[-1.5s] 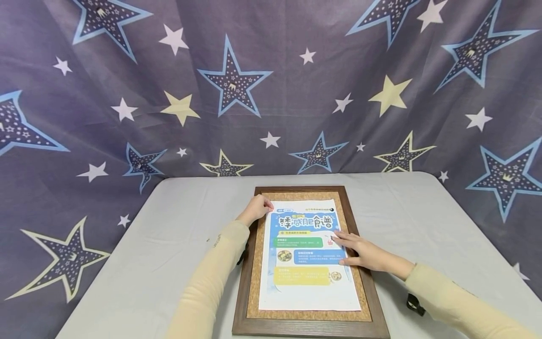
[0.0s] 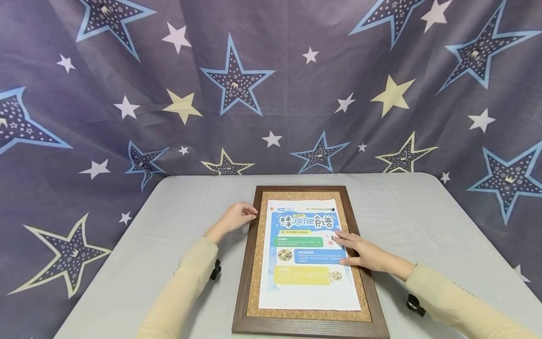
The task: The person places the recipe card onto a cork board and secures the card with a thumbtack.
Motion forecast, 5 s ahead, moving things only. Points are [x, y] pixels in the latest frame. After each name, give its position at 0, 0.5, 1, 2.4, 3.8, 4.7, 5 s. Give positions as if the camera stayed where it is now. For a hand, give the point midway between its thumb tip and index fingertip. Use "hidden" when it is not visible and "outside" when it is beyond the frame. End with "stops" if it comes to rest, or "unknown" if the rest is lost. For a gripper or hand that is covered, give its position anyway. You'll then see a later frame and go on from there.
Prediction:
pink thumbtack: hidden hidden hidden [228, 230] [237, 231] [255, 241] [264, 244]
left hand: [251, 214] [240, 219] [233, 225] [225, 231] [232, 232] [253, 240] [260, 243]

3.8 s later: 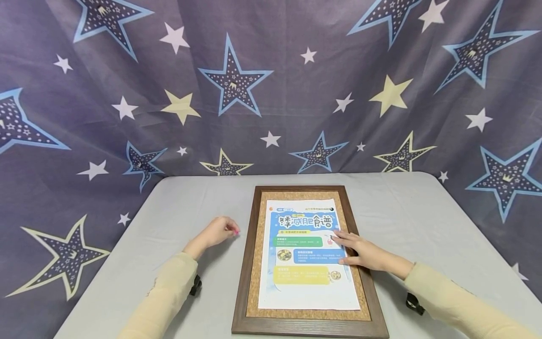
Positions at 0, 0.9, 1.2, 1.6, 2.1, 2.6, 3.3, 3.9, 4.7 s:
pink thumbtack: [236, 232] [254, 241] [263, 244] [274, 251] [288, 259] [304, 270] [325, 283] [339, 295] [348, 301]
left hand: [231, 232] [252, 241] [259, 244] [270, 250] [283, 259] [299, 270] [320, 282] [333, 294] [341, 299]

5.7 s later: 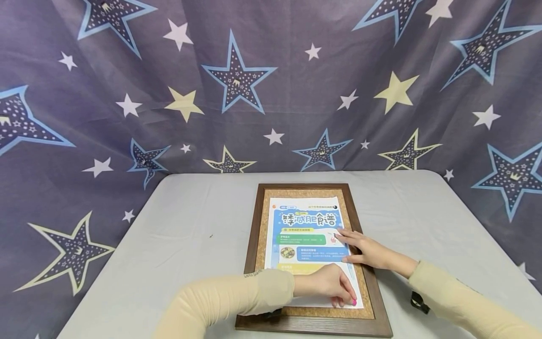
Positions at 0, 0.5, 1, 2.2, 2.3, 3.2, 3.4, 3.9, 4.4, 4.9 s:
left hand: [346, 299] [346, 299] [347, 299] [347, 299] [346, 298] [320, 271] [313, 266] [288, 248] [262, 240] [239, 234]

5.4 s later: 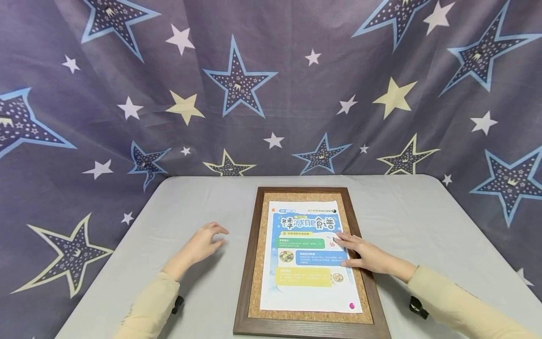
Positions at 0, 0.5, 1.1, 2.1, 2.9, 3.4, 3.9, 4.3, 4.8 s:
pale green thumbtack: [210, 240] [210, 240] [210, 240] [209, 240] [209, 241] [212, 242] [222, 246] [233, 251] [245, 259]
left hand: [222, 237] [212, 239] [210, 238] [206, 241] [205, 239] [207, 239] [216, 243] [228, 248] [238, 258]

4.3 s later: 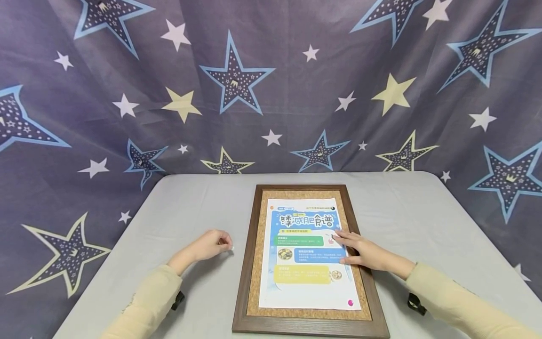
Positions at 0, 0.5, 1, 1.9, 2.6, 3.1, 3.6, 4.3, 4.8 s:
pale green thumbtack: [231, 250] [243, 257] [253, 271] [261, 292] [263, 299] [263, 299] [263, 300] [265, 299] hidden
left hand: [226, 247] [236, 256] [247, 269] [255, 288] [256, 295] stops

